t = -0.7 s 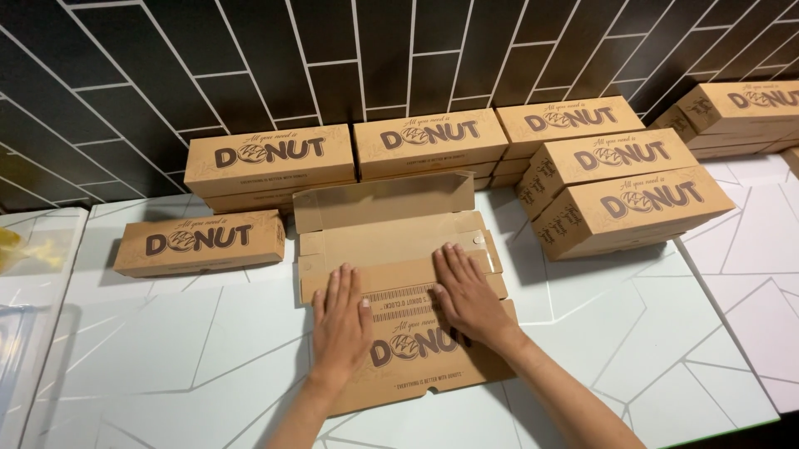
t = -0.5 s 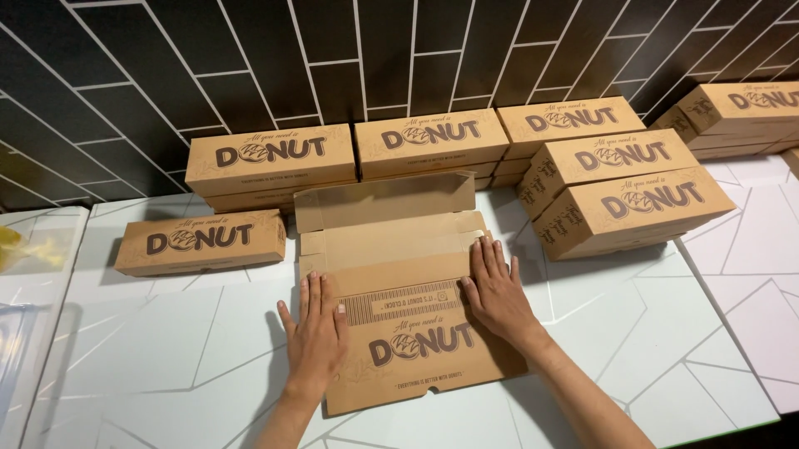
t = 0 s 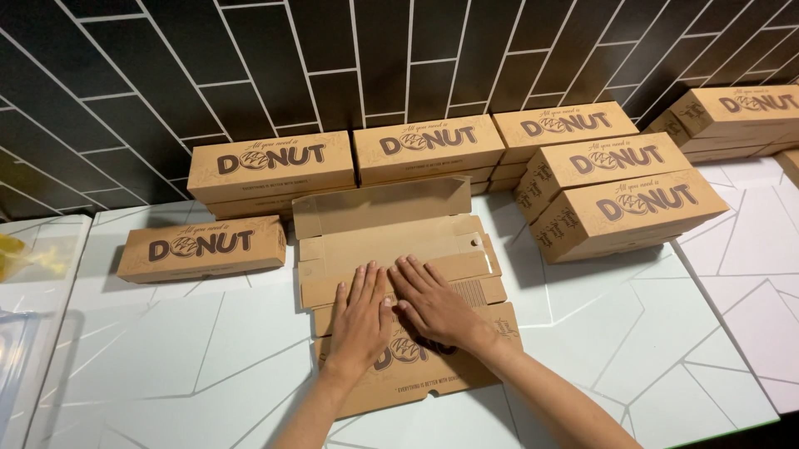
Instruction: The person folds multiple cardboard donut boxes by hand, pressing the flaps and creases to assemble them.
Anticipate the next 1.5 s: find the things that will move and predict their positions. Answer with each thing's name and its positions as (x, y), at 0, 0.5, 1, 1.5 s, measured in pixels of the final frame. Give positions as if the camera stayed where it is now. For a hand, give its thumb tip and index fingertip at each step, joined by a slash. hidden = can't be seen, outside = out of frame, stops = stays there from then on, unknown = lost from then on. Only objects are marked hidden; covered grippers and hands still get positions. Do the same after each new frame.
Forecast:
left hand: (387, 301)/(382, 269) (343, 310)/(322, 279) (389, 307)/(363, 273) (353, 315)/(344, 282)
right hand: (398, 305)/(391, 271) (461, 283)/(462, 249) (425, 282)/(439, 244) (438, 299)/(435, 261)

